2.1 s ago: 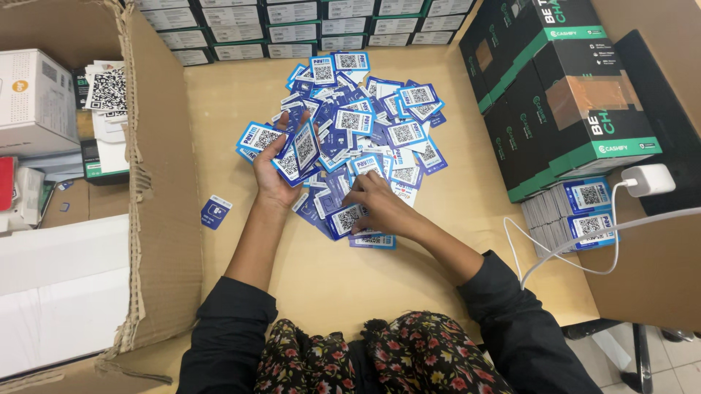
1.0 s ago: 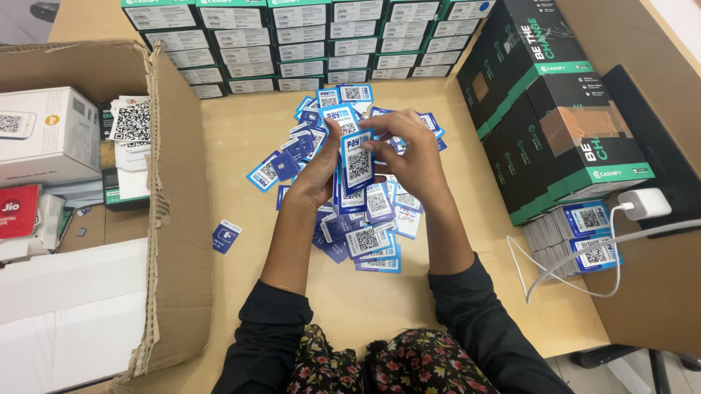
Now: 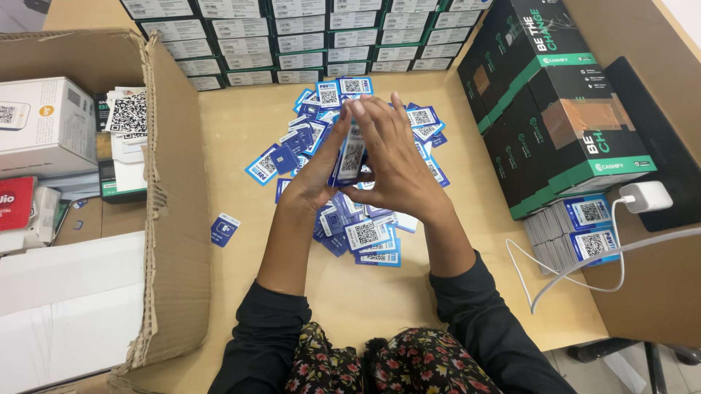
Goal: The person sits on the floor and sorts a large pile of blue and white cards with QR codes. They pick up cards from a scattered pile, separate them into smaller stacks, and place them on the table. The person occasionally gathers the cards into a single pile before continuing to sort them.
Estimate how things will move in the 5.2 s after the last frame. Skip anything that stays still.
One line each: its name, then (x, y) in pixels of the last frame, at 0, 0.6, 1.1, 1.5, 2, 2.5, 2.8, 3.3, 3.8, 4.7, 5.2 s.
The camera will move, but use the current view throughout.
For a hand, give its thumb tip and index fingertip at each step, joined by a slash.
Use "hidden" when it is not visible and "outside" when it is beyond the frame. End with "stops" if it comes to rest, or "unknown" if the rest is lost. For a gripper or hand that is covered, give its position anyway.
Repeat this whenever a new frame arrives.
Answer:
stack of blue Paytm QR cards: (349, 151) (299, 123) (305, 124) (322, 122) (354, 147) (286, 119) (288, 120) (331, 120) (347, 123) (315, 115) (359, 133)
blue Paytm QR card: hidden hidden (379, 190) (400, 165) (354, 147) hidden hidden hidden hidden hidden hidden
blue Paytm QR card: hidden hidden hidden hidden hidden (416, 118) (398, 145) (394, 121) (353, 123) hidden hidden
blue Paytm QR card: hidden hidden hidden hidden hidden hidden hidden hidden hidden (410, 162) (363, 135)
left hand: (340, 109)/(370, 118) (317, 103)/(321, 92) (331, 111)/(331, 102) (352, 124)/(342, 117) (335, 111)/(382, 130) (294, 97)/(308, 86) (301, 104)/(310, 91) (354, 125)/(357, 106) (373, 128)/(379, 104) (358, 127)/(336, 105) (382, 143)/(385, 129)
right hand: (344, 195)/(352, 105) (355, 198)/(362, 131) (377, 197)/(374, 167) (410, 150)/(406, 143) (374, 132)/(389, 113) (395, 134)/(417, 111) (392, 164)/(397, 128) (375, 161)/(414, 80) (374, 136)/(373, 142) (411, 159)/(421, 148) (381, 137)/(384, 140)

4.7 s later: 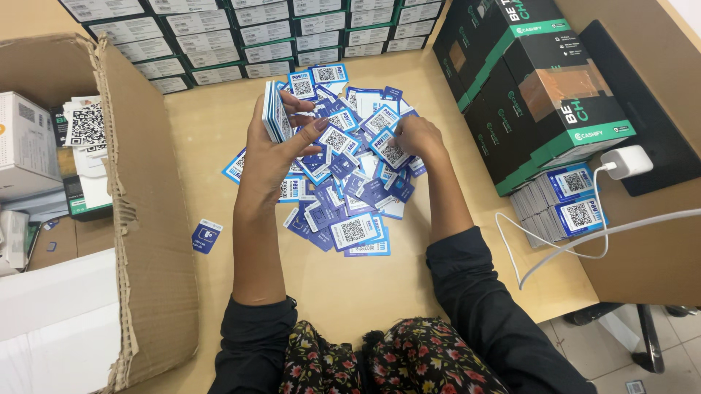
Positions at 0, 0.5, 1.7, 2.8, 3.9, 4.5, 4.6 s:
stack of blue Paytm QR cards: (277, 114) (328, 128) (301, 125) (285, 122) (357, 168) (334, 127) (328, 126)
blue Paytm QR card: (390, 150) (333, 129) hidden hidden hidden hidden hidden
blue Paytm QR card: (380, 121) hidden (364, 155) hidden hidden hidden hidden
blue Paytm QR card: hidden hidden (395, 175) (393, 175) (368, 157) (337, 124) (329, 123)
left hand: (323, 122)/(299, 101) (352, 136)/(356, 120) (348, 162)/(321, 121) (323, 131)/(309, 103) (378, 181)/(382, 163) (359, 142)/(350, 106) (354, 127)/(351, 112)
right hand: (391, 148)/(400, 135) (352, 130)/(355, 132) (386, 141)/(380, 132) (398, 184)/(396, 142) (386, 146)/(371, 136) (355, 140)/(354, 105) (349, 150)/(350, 110)

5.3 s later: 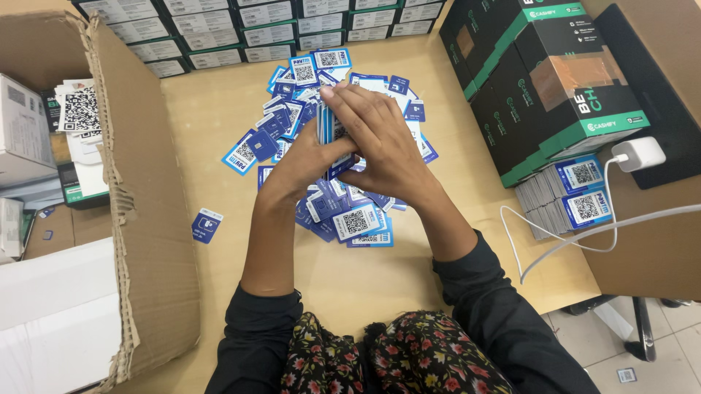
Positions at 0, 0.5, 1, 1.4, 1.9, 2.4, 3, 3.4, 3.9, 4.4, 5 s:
stack of blue Paytm QR cards: (333, 131) (256, 112) (260, 112) (267, 108) (350, 131) (312, 105) (278, 106) (274, 103) (277, 105) (341, 124) (318, 114)
blue Paytm QR card: hidden (344, 129) (345, 122) (366, 127) (358, 126) hidden hidden hidden hidden hidden hidden
blue Paytm QR card: hidden hidden hidden (389, 156) (389, 156) (389, 156) (389, 156) (388, 161) (389, 153) (374, 136) (351, 121)
left hand: (361, 139)/(362, 127) (268, 97)/(277, 75) (283, 99)/(290, 82) (292, 99)/(296, 85) (367, 132)/(371, 130) (341, 121)/(335, 103) (307, 97)/(304, 78) (303, 94)/(300, 77) (306, 99)/(302, 81) (373, 146)/(363, 116) (342, 127)/(326, 88)
right hand: (340, 169)/(324, 89) (339, 144)/(352, 89) (343, 144)/(348, 106) (369, 130)/(370, 118) (367, 159)/(366, 147) (363, 127)/(379, 88) (405, 151)/(413, 116) (397, 179)/(393, 155) (404, 155)/(396, 142) (390, 122)/(386, 112) (404, 124)/(410, 82)

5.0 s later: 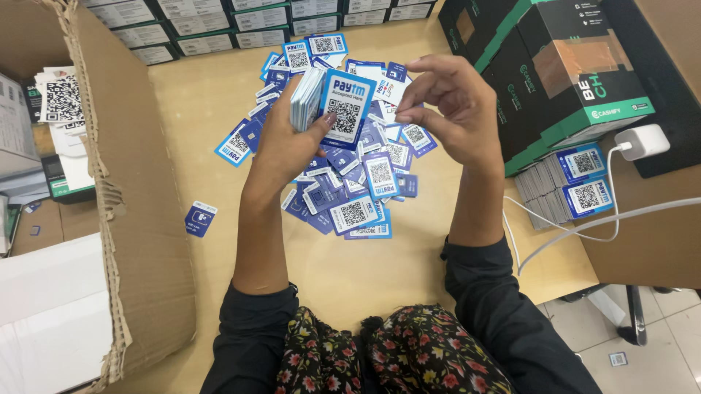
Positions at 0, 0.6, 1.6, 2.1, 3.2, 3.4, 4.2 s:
stack of blue Paytm QR cards: (310, 101) (244, 91) (303, 90) (326, 104) (342, 137) (336, 140) (368, 148)
blue Paytm QR card: (345, 108) (295, 71) hidden hidden hidden hidden hidden
blue Paytm QR card: (380, 175) (382, 180) (361, 68) (330, 102) hidden hidden hidden
left hand: (335, 115)/(318, 73) (277, 81)/(284, 66) (353, 111)/(328, 69) (362, 109)/(358, 86) (286, 104)/(358, 83) (268, 78)/(350, 85) (336, 93)/(376, 92)
right hand: (401, 111)/(408, 65) (387, 177)/(371, 139) (385, 105)/(405, 65) (340, 165)/(366, 80) (352, 171)/(347, 105) (347, 168)/(332, 103) (371, 183)/(376, 106)

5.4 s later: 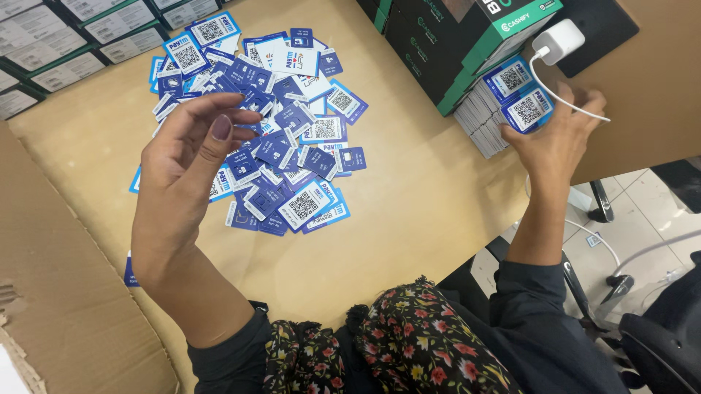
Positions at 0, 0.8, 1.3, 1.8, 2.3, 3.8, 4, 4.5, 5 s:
small stack of blue Paytm QR cards: hidden hidden hidden hidden hidden hidden (218, 142) (241, 105) (196, 120)
loose pile of blue and white cards: (263, 123) (263, 123) (263, 123) (263, 123) (263, 136) (264, 161) (264, 167) (239, 187) (239, 187)
left hand: (224, 121)/(238, 101) (228, 125)/(240, 105) (236, 123)/(246, 103) (198, 120)/(209, 95) (87, 170)/(57, 165) (228, 171)/(181, 144) (207, 155)/(184, 139) (168, 137)/(159, 120) (168, 114)/(186, 95)
right hand: (502, 132)/(558, 91) (492, 128)/(556, 113) (495, 139)/(554, 116) (385, 173)/(388, 150) (235, 90)/(249, 40) (251, 150)/(224, 105) (234, 163)/(221, 146) (246, 103)/(246, 96) (213, 90)/(210, 86)

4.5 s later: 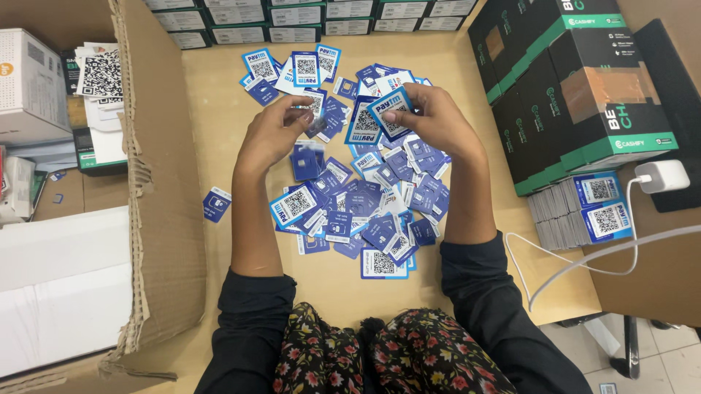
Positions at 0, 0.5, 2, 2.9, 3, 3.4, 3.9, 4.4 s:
small stack of blue Paytm QR cards: (380, 117) (351, 115) (337, 104) (289, 84) (294, 86) (331, 102) (271, 84) (274, 86)
blue Paytm QR card: hidden hidden hidden (364, 113) (362, 117) (334, 102) hidden hidden
blue Paytm QR card: hidden hidden hidden (348, 161) (348, 161) (348, 161) (361, 138) (372, 118)
left hand: (310, 118)/(308, 102) (341, 103)/(354, 94) (339, 85)/(361, 67) (302, 74)/(316, 68) (308, 76)/(327, 77) (349, 102)/(355, 95) (292, 76)/(302, 71) (295, 78)/(304, 71)
right hand: (385, 118)/(386, 112) (376, 99)/(373, 95) (365, 98)/(371, 104) (380, 104)/(377, 96) (383, 104)/(379, 97) (352, 103)/(362, 102) (326, 187)/(333, 121) (378, 119)/(382, 110)

